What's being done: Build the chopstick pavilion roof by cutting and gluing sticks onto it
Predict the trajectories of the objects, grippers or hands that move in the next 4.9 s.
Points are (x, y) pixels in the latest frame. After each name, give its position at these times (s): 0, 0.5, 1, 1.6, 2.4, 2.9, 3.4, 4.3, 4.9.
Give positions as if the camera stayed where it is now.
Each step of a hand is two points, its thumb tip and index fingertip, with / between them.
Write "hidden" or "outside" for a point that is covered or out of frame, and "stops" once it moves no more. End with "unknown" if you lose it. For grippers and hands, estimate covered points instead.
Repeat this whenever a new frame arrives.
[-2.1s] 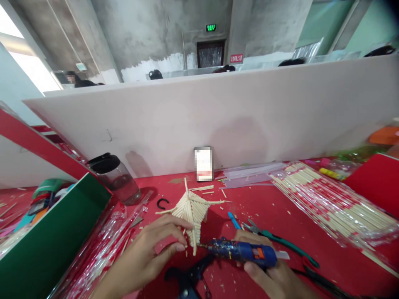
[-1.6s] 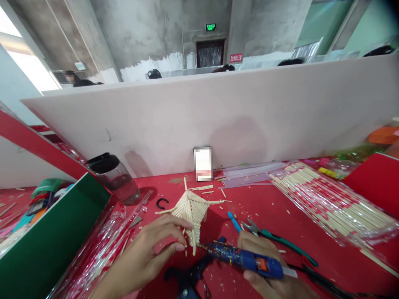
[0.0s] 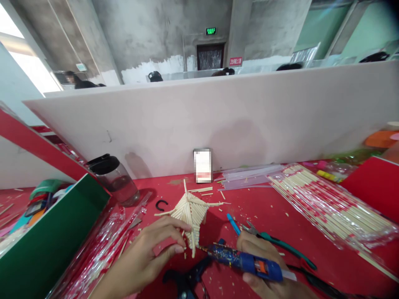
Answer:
blue hot glue gun: (247, 262) (247, 259) (248, 258) (246, 256) (245, 252) stops
right hand: (245, 277)/(249, 274) (245, 273)/(244, 271) (247, 277)/(246, 272) (247, 272)/(240, 268) unknown

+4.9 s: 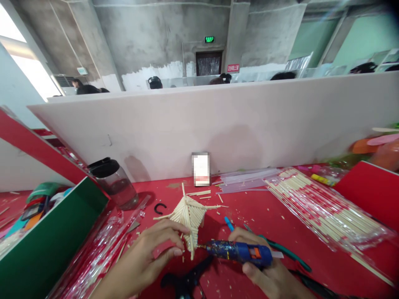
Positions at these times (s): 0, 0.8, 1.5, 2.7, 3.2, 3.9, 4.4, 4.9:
blue hot glue gun: (242, 252) (241, 252) (244, 259) (267, 196) (257, 205) stops
left hand: (179, 248)/(182, 255) (179, 248)/(182, 255) (178, 249)/(182, 256) (180, 250)/(183, 254) (177, 248)/(179, 255) (196, 261)/(194, 270) (199, 253)/(198, 265) (185, 234)/(186, 241)
right hand: (242, 264)/(239, 263) (239, 260)/(243, 265) (250, 260)/(235, 257) (268, 211)/(265, 209) (266, 216)/(266, 210) (214, 278)/(204, 277) (207, 264)/(202, 264) (210, 258)/(203, 261)

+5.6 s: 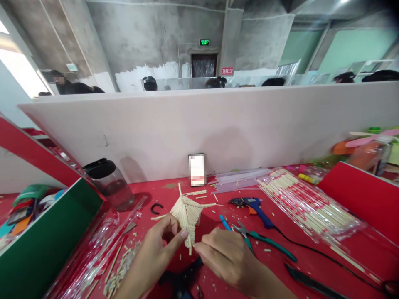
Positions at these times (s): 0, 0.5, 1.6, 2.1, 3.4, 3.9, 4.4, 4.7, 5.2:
right hand: (201, 249)/(197, 251) (200, 249)/(195, 249) (200, 248)/(194, 249) (200, 248)/(196, 250) (207, 248)/(201, 244) (202, 244)/(201, 249) (197, 253)/(206, 243) (193, 253)/(204, 244) outside

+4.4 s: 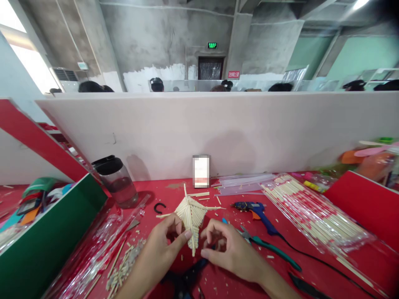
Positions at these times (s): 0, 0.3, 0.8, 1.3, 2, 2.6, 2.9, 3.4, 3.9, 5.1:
chopstick pavilion model: (190, 215) (191, 215) (190, 215) (190, 217) (190, 217) (188, 218) (187, 218) (188, 218) (189, 215) (181, 212)
left hand: (192, 228)/(178, 237) (192, 229)/(179, 238) (191, 228)/(178, 237) (180, 221)/(174, 231) (152, 210)/(146, 220) (164, 220)/(164, 224) (167, 219)/(163, 226) (167, 219)/(163, 226) (164, 217)/(168, 216) (154, 213)/(161, 211)
right hand: (201, 254)/(210, 245) (196, 254)/(208, 246) outside (216, 272)/(207, 278) outside/(127, 288) (198, 257)/(197, 258) (199, 240)/(206, 233) (198, 232)/(208, 228) (210, 209)/(207, 203) (202, 209)/(197, 208)

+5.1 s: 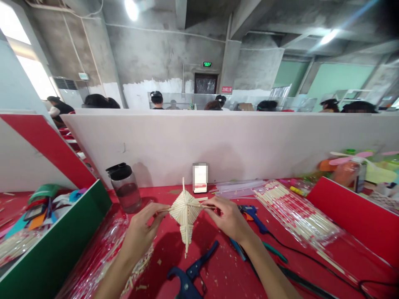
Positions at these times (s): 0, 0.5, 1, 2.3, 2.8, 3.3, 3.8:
chopstick pavilion model: (186, 212) (193, 221) (196, 226) (183, 222) (182, 217) stops
left hand: (164, 212)/(169, 211) (178, 216)/(180, 214) (181, 219)/(180, 219) (159, 204)/(171, 203) (161, 209)/(166, 208) (171, 218)/(172, 213) (162, 210)/(167, 208)
right hand: (205, 208)/(200, 207) (203, 210)/(203, 215) unknown

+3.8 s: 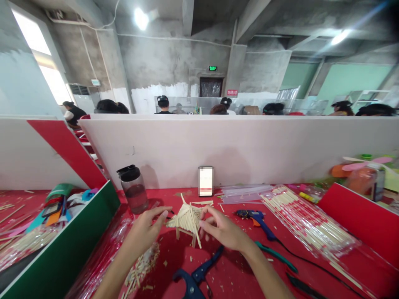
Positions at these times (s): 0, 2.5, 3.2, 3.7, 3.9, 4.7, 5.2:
short chopstick piece: hidden hidden (177, 273) (190, 273) (189, 284) (188, 268) (184, 239)
left hand: (169, 211)/(174, 210) (133, 257)/(150, 225) (171, 269)/(169, 269) (184, 276)/(183, 282) (193, 285)/(198, 277) (186, 274)/(190, 265) (185, 242)/(187, 241)
right hand: (198, 223)/(202, 222) (234, 288)/(225, 285) (190, 287)/(185, 285) (204, 268)/(196, 265) (203, 270)/(196, 267) (199, 271)/(201, 274) (193, 240)/(196, 231)

